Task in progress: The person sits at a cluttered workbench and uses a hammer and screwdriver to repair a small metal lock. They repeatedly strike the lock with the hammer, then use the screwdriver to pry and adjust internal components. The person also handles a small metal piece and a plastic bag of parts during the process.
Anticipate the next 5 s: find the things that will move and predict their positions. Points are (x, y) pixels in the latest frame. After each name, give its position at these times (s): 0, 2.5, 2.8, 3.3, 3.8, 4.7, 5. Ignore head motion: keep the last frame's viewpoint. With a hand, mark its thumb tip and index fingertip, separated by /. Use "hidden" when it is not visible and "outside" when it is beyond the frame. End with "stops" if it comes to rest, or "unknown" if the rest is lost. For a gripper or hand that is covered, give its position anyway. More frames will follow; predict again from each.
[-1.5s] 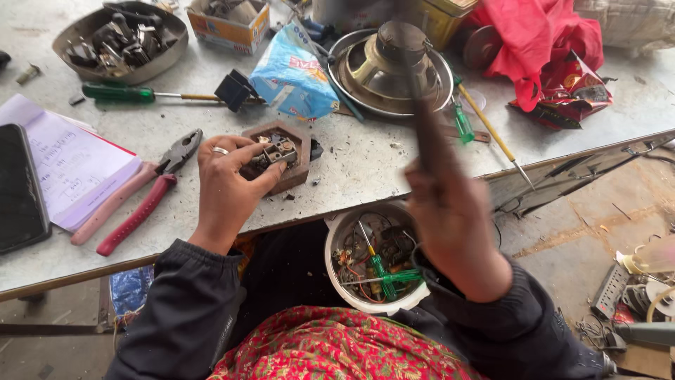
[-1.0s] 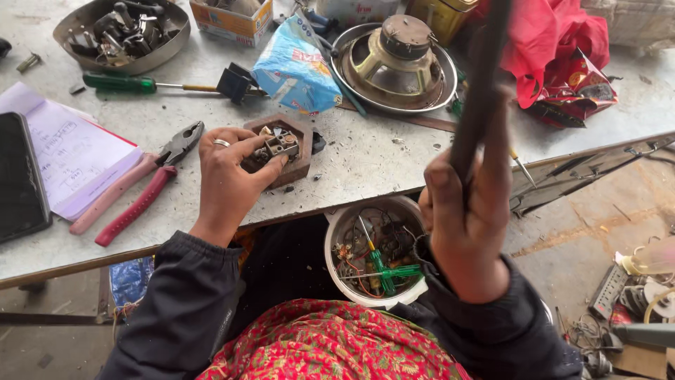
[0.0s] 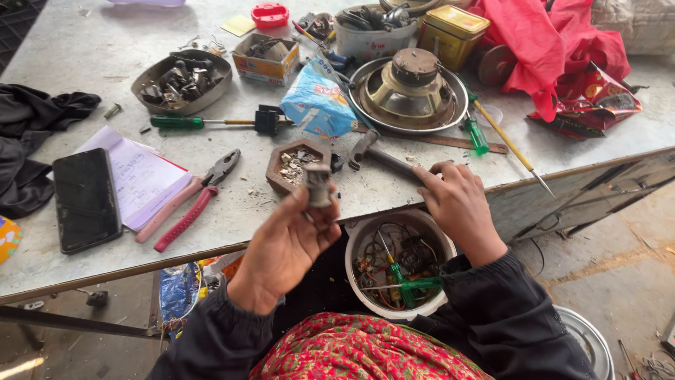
small metal lock part: (317, 187) (373, 259) (349, 246) (350, 239) (361, 245) (470, 213) (472, 209)
right hand: (420, 189)/(413, 165) (387, 275)/(377, 252) (382, 277)/(376, 242) (379, 289)/(368, 255) (377, 288)/(371, 251) (477, 217)/(481, 208) (473, 211)/(477, 202)

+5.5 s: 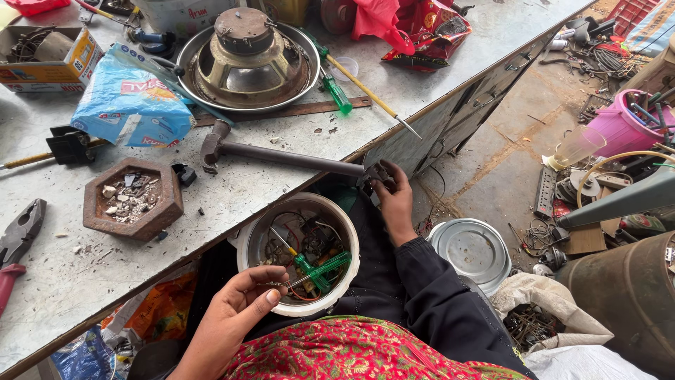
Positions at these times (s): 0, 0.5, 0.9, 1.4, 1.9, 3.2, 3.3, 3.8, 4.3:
claw hammer with dark metal handle: (276, 157) (276, 157) (276, 157) (269, 165) (271, 155) (192, 187) (209, 145) (204, 122) (225, 122)
small metal lock part: (377, 174) (407, 163) (280, 278) (150, 189) (157, 182) (128, 196) (130, 194) (128, 193) (135, 191)
left hand: (274, 293)/(281, 275) (280, 302)/(279, 272) (279, 306)/(265, 262) (156, 202)/(139, 181) (158, 191)/(148, 168) (136, 210)/(115, 191) (138, 209)/(115, 190) (140, 211)/(113, 191) (148, 206)/(121, 186)
right hand: (371, 182)/(379, 163) (397, 175)/(406, 154) (302, 279)/(285, 253) (286, 194)/(279, 159) (275, 168)/(271, 140) (218, 210)/(194, 164) (229, 194)/(209, 143) (216, 197)/(187, 157) (229, 189)/(200, 146)

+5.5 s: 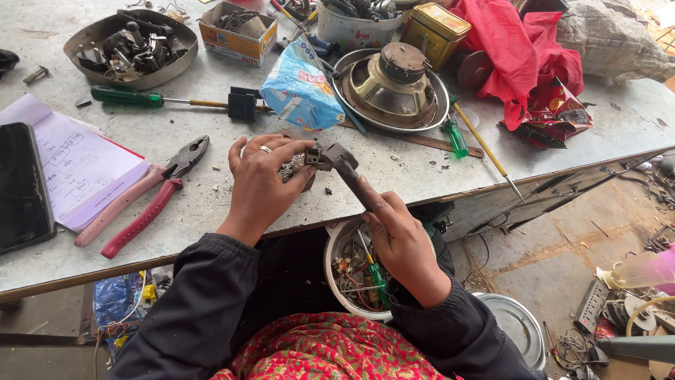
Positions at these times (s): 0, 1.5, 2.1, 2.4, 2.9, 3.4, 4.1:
claw hammer with dark metal handle: (356, 188) (382, 167) (404, 183) (418, 178) stops
small metal lock part: (314, 158) (320, 160) (314, 157) (359, 217) (395, 276) (387, 288) (355, 254)
left hand: (316, 171)/(312, 149) (321, 171)/(310, 147) (303, 163)/(301, 150) (337, 211)/(355, 214) (394, 290)/(385, 281) (396, 311)/(389, 269) (363, 273)/(360, 240)
right hand: (366, 216)/(362, 177) (390, 196)/(386, 169) (402, 189)/(392, 164) (410, 228)/(413, 195) (416, 285)/(419, 260) (411, 294)/(404, 275) (418, 277)/(416, 251)

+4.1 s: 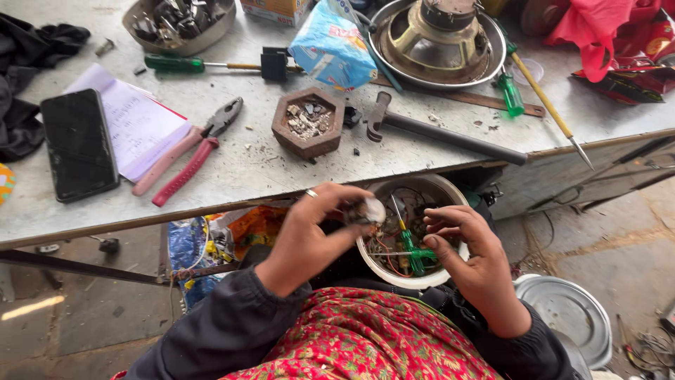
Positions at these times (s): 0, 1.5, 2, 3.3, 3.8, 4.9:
small metal lock part: (365, 213) (307, 120) (307, 120) (340, 112) (344, 121) (309, 118)
long screwdriver with green handle and yellow-sleeved shaft: (217, 65) (219, 66) (221, 72) (196, 35) (214, 77) (141, 134)
left hand: (368, 230)/(365, 197) (181, 68)/(177, 47) (181, 77)/(177, 66) (52, 42)/outside (88, 62)/outside outside
right hand: (429, 239)/(429, 212) (466, 190)/(469, 173) (458, 194)/(460, 176) (346, 121)/(346, 97) (344, 133)/(346, 105) (303, 131)/(306, 87)

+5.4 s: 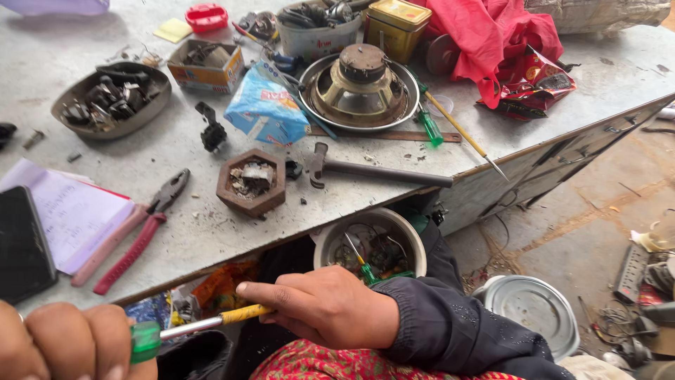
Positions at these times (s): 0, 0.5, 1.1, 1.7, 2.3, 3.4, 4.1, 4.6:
long screwdriver with green handle and yellow-sleeved shaft: (211, 322) outside (189, 352) (194, 340) (83, 303) (260, 256) (241, 367) (273, 322)
left hand: (9, 348)/(35, 373) outside outside (59, 377)/(136, 313) outside (216, 241)/(230, 215) outside (214, 343)/(248, 342)
right hand: (273, 326)/(244, 288) outside/(275, 370) (334, 337)/(305, 313) (348, 321)/(345, 318) (311, 281)/(297, 268) (315, 287)/(301, 257) (315, 365)/(325, 379) (308, 320)/(307, 303)

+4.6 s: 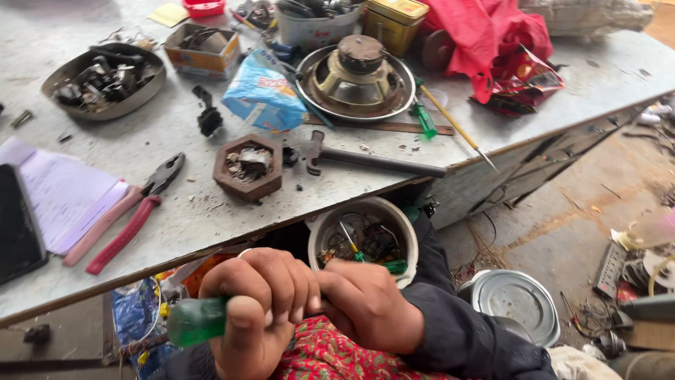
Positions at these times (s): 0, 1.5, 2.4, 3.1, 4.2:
small metal lock part: (254, 159) (256, 163) (263, 170) (272, 167) (278, 169)
long screwdriver with green handle and yellow-sleeved shaft: (285, 303) (87, 270) (125, 236) (131, 175) (127, 174)
left hand: (238, 314)/(263, 320) outside outside outside outside
right hand: (315, 305)/(315, 288) (259, 175)/(265, 150) (275, 187)/(271, 160) (279, 187)/(278, 155) (290, 179)/(285, 155)

